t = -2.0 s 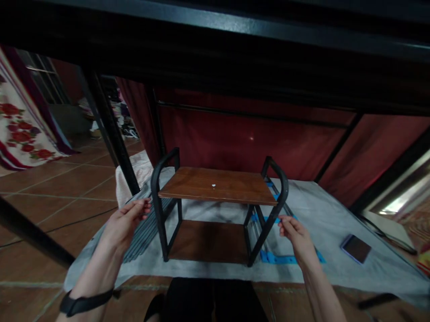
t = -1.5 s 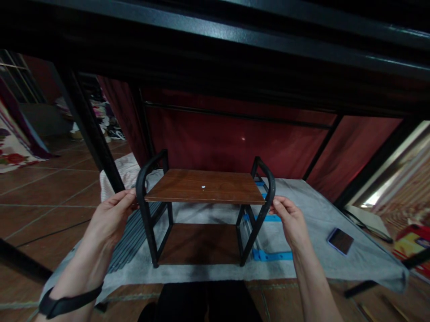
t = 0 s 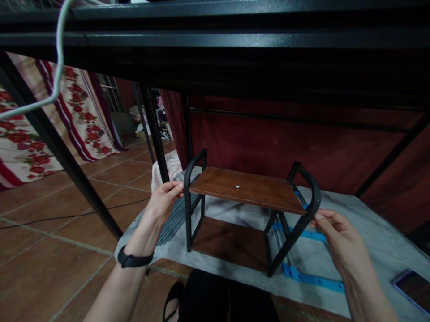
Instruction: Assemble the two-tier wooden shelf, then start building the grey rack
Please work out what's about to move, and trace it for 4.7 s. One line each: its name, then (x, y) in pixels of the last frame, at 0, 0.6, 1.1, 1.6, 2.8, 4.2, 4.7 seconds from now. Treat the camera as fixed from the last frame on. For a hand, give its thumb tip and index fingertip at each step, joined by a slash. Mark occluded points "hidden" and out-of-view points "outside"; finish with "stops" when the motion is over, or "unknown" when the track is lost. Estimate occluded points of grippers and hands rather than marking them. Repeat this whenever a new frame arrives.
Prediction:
left hand: (188, 187)/(185, 186) (188, 188)/(184, 185) (188, 188)/(185, 185) (188, 187)/(186, 184) (190, 187)/(187, 185) (203, 171)/(202, 168) (207, 167)/(205, 167)

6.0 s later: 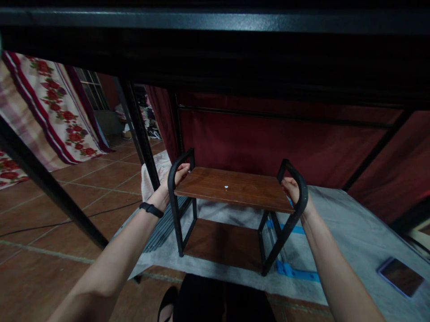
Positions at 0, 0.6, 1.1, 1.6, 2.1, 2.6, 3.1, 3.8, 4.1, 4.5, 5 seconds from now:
left hand: (193, 168)/(191, 169) (191, 170)/(189, 168) (183, 177)/(182, 175) (176, 193)/(175, 192) (178, 234)/(175, 237) (184, 250)/(180, 256) (183, 250)/(179, 254) stops

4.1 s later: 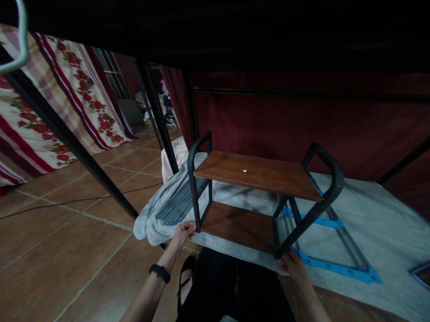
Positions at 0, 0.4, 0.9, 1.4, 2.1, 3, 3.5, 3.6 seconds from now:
left hand: (200, 226)/(195, 230) (200, 224)/(196, 227) (200, 226)/(196, 227) (200, 226)/(195, 226) (198, 226)/(195, 225) (197, 220)/(193, 224) (194, 209)/(192, 211) (192, 198)/(192, 200)

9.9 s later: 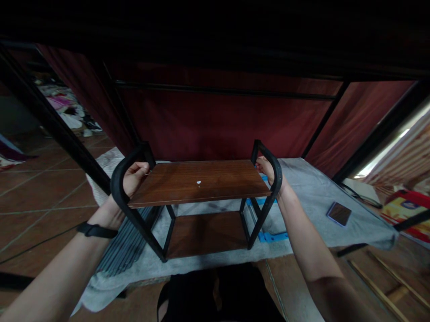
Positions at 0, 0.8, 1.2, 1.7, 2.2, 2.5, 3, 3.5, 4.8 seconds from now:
left hand: (150, 168)/(149, 169) (152, 168)/(150, 171) (152, 167)/(150, 170) (152, 169)/(149, 169) (152, 168)/(149, 169) (152, 168)/(149, 168) (151, 169)/(150, 169) (151, 168)/(151, 170) (150, 183)/(150, 184)

